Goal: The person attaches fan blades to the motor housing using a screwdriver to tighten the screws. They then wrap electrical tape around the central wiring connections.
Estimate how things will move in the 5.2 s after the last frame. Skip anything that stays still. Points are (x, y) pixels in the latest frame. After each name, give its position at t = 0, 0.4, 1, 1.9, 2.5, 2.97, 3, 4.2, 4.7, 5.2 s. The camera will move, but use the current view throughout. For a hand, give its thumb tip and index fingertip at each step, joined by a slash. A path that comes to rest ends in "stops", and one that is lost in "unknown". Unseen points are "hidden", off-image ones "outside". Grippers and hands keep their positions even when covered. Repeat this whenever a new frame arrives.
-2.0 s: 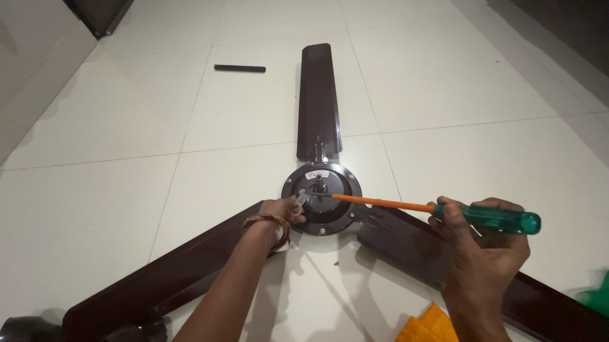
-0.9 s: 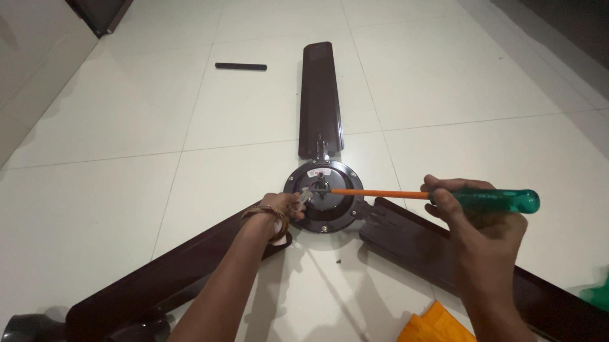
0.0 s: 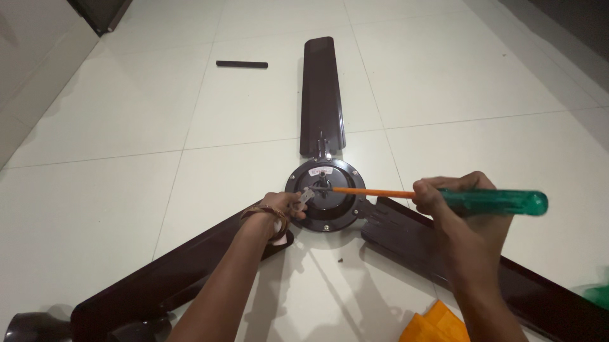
green-handled orange screwdriver: (415, 195) (415, 193) (432, 183) (460, 190) (457, 194) stops
left hand: (298, 194)/(303, 204) (298, 195)/(302, 205) (300, 193)/(301, 204) (293, 190)/(298, 205) (297, 205)/(293, 195) (295, 206)/(293, 191) (295, 207)/(293, 191) (304, 198)/(293, 191) (299, 201)/(291, 190) (301, 202)/(292, 193)
right hand: (418, 186)/(431, 188) (428, 182)/(429, 183) (444, 171)/(449, 161) (427, 185)/(430, 187) (336, 197)/(334, 199) (312, 189)/(314, 197) (311, 189)/(313, 197) (316, 195)/(314, 196) (318, 195)/(314, 196) (313, 196)/(311, 195)

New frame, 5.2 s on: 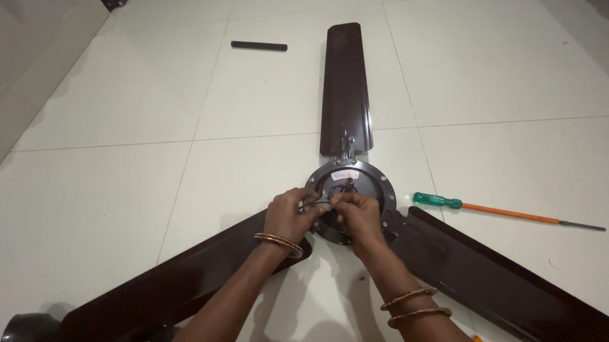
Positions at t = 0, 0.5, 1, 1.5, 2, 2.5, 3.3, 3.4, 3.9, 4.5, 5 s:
translucent plastic wire connector: (323, 202) (322, 204) (323, 201) (334, 203) (346, 203) (357, 204) (355, 204) (355, 204) (355, 207) (352, 201) (352, 201)
left hand: (324, 210)/(314, 198) (321, 203)/(311, 195) (320, 200)/(311, 195) (327, 207)/(324, 205) (335, 233)/(340, 222) (342, 206)/(339, 200) (345, 193)/(342, 194) (344, 192)/(342, 193) (346, 193)/(345, 193) (347, 199)/(338, 193) (336, 195)/(336, 189)
right hand: (336, 202)/(333, 200) (337, 204)/(333, 205) (333, 200)/(330, 200) (340, 209)/(340, 207) (349, 214)/(344, 213) (363, 211)/(357, 205) (362, 209)/(359, 203) (362, 208)/(358, 204) (359, 209)/(352, 209) (358, 204)/(351, 207) (358, 205)/(355, 202)

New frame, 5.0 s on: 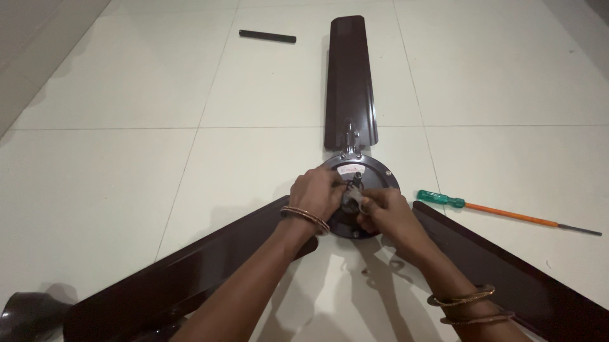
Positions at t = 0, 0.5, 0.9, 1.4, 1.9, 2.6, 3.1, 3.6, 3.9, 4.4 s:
pinkish-white cylindrical capacitor: hidden hidden hidden (309, 233) hidden hidden hidden (320, 213) (321, 211) (319, 217)
translucent plastic wire connector: (355, 196) (352, 195) (351, 198) (354, 195) (357, 195) hidden hidden (352, 175) stops
left hand: (340, 189)/(340, 183) (342, 190)/(337, 186) (343, 193)/(334, 189) (337, 191)/(343, 200) (334, 192)/(341, 173) (352, 191)/(347, 188) (331, 190)/(330, 182) (333, 177)/(334, 184) (331, 174)/(336, 180) (332, 182)/(335, 189)
right hand: (362, 200)/(358, 197) (359, 202)/(356, 198) (358, 201)/(352, 198) (366, 192)/(369, 184) (364, 194)/(354, 198) (357, 193)/(354, 201) (366, 180)/(360, 192) (379, 169)/(374, 155) (361, 189)/(362, 188) (364, 180)/(368, 186)

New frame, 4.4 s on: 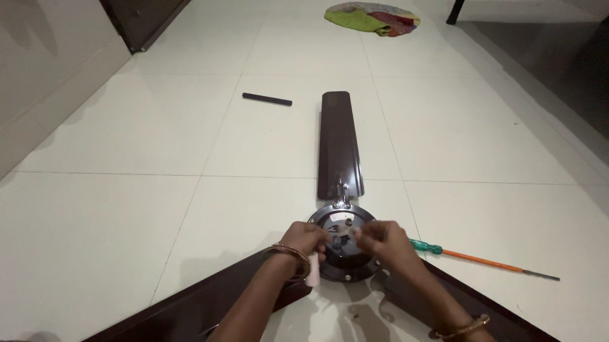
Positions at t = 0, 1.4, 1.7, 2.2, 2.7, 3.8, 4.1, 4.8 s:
pinkish-white cylindrical capacitor: (313, 270) (374, 234) (373, 243) (344, 262) (320, 254) (320, 242) (327, 244) (361, 243)
left hand: (326, 237)/(328, 243) (319, 234)/(323, 228) (354, 252)/(349, 235) (336, 270)/(336, 247) (314, 267)/(311, 245) (313, 252)/(314, 233) (320, 252)/(328, 233) (340, 234)/(350, 245)
right hand: (354, 236)/(358, 241) (379, 233)/(377, 236) (377, 239)/(374, 245) (376, 232)/(366, 246) (345, 240)/(337, 251) (341, 242)/(336, 249) (349, 246)/(350, 234) (364, 243)/(359, 221)

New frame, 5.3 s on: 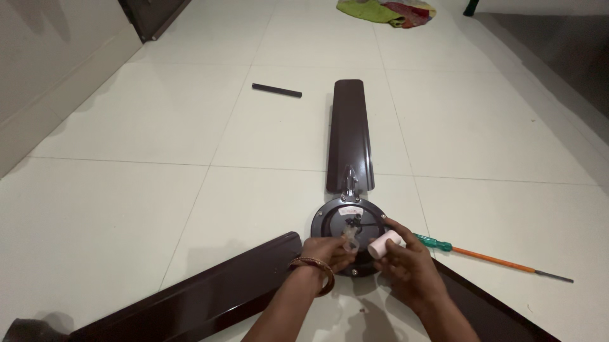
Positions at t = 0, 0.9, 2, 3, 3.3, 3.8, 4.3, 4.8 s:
pinkish-white cylindrical capacitor: (385, 245) (363, 240) (357, 231) (352, 240) (351, 245) (349, 244) (348, 244) (356, 232)
translucent plastic wire connector: (350, 239) (344, 240) (338, 230) (336, 241) hidden hidden hidden (336, 230)
left hand: (343, 237)/(346, 244) (346, 231)/(341, 239) (343, 240)/(341, 220) (336, 242)/(342, 234) (331, 236)/(340, 239) (336, 237)/(343, 234) (330, 243)/(344, 229) (336, 236)/(338, 226)
right hand: (386, 242)/(385, 221) (368, 243)/(373, 232) (365, 240)/(367, 231) (363, 250)/(358, 233) (357, 253)/(354, 236) (353, 252)/(354, 238) (362, 255)/(358, 242) (363, 242)/(362, 229)

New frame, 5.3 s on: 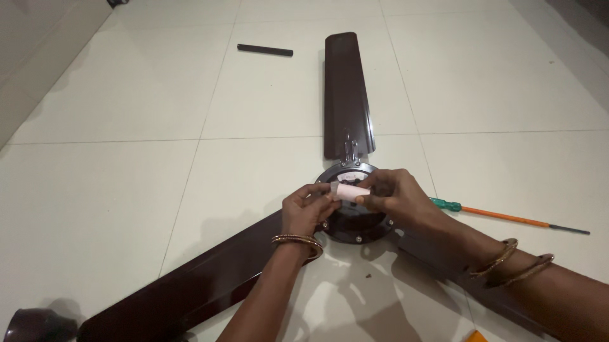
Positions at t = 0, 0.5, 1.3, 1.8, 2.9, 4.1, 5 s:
pinkish-white cylindrical capacitor: (353, 193) (351, 193) (350, 197) (348, 194) (345, 194) (341, 196) (338, 199)
right hand: (361, 203)/(359, 194) (358, 204)/(359, 192) (358, 207)/(354, 187) (358, 202)/(352, 186) (359, 200)/(355, 185) (354, 205)/(346, 186) (353, 210)/(345, 185)

